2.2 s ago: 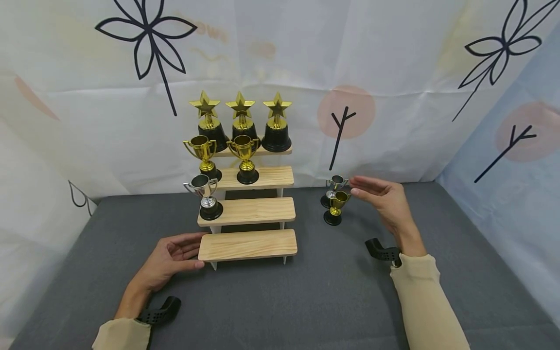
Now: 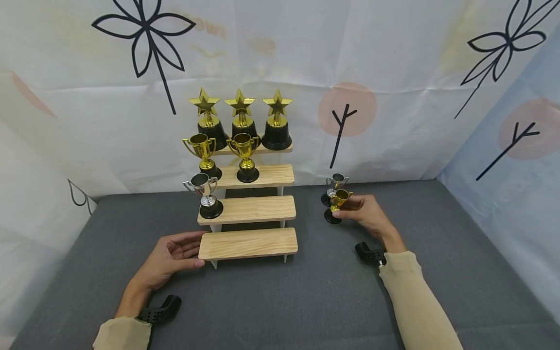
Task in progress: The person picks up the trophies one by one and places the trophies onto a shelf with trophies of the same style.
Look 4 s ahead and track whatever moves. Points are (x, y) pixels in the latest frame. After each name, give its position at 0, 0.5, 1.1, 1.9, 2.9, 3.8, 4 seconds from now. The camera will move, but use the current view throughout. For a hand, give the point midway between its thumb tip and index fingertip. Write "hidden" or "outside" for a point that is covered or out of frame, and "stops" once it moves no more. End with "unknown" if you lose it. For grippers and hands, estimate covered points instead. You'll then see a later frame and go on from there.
gold cup trophy: (336, 206) (336, 206) (336, 207) (336, 204) (336, 195) (333, 192) (332, 192)
right hand: (333, 209) (330, 211) (329, 212) (329, 209) (328, 203) (324, 200) (322, 201)

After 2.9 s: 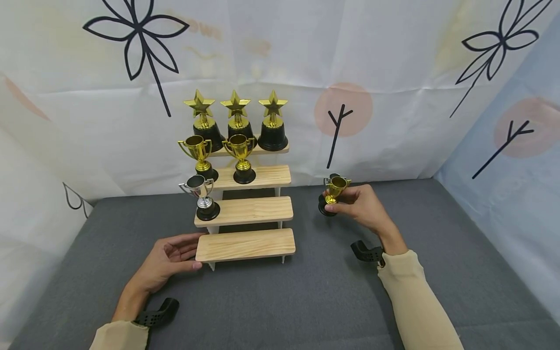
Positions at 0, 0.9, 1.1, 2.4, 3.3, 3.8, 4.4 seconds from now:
gold cup trophy: (333, 195) (329, 192) (328, 192) (317, 176) (301, 164) (293, 158) (285, 158)
right hand: (325, 203) (321, 200) (319, 201) (307, 185) (293, 174) (286, 168) (278, 167)

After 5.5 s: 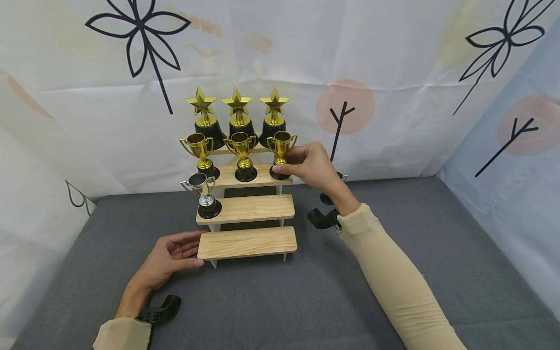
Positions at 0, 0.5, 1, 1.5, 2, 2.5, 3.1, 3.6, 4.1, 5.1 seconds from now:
right hand: (273, 166) (272, 166) (271, 165) (271, 166) (272, 166) (272, 165) (281, 165) (293, 174) (306, 183) (320, 184)

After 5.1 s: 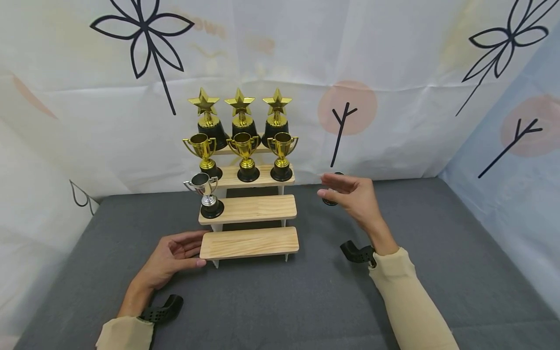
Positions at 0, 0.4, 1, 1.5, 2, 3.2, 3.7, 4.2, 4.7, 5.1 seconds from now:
right hand: (322, 185) (335, 180) (343, 179) (345, 178) (352, 175) (334, 190) stops

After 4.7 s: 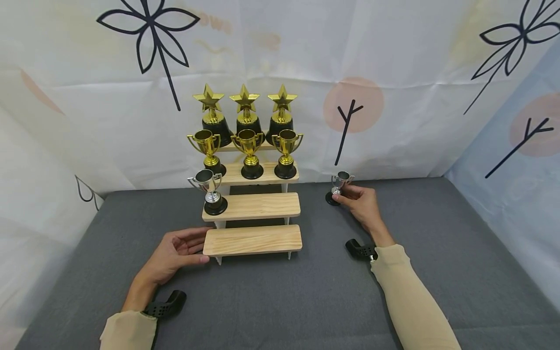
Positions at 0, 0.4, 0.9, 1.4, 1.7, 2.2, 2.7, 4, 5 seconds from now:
silver cup trophy: (337, 189) (336, 187) (335, 184) (332, 180) (328, 179) (321, 180) (312, 184) (284, 191) (254, 191)
right hand: (336, 191) (335, 190) (333, 189) (330, 184) (326, 183) (319, 186) (309, 190) (281, 198) (250, 199)

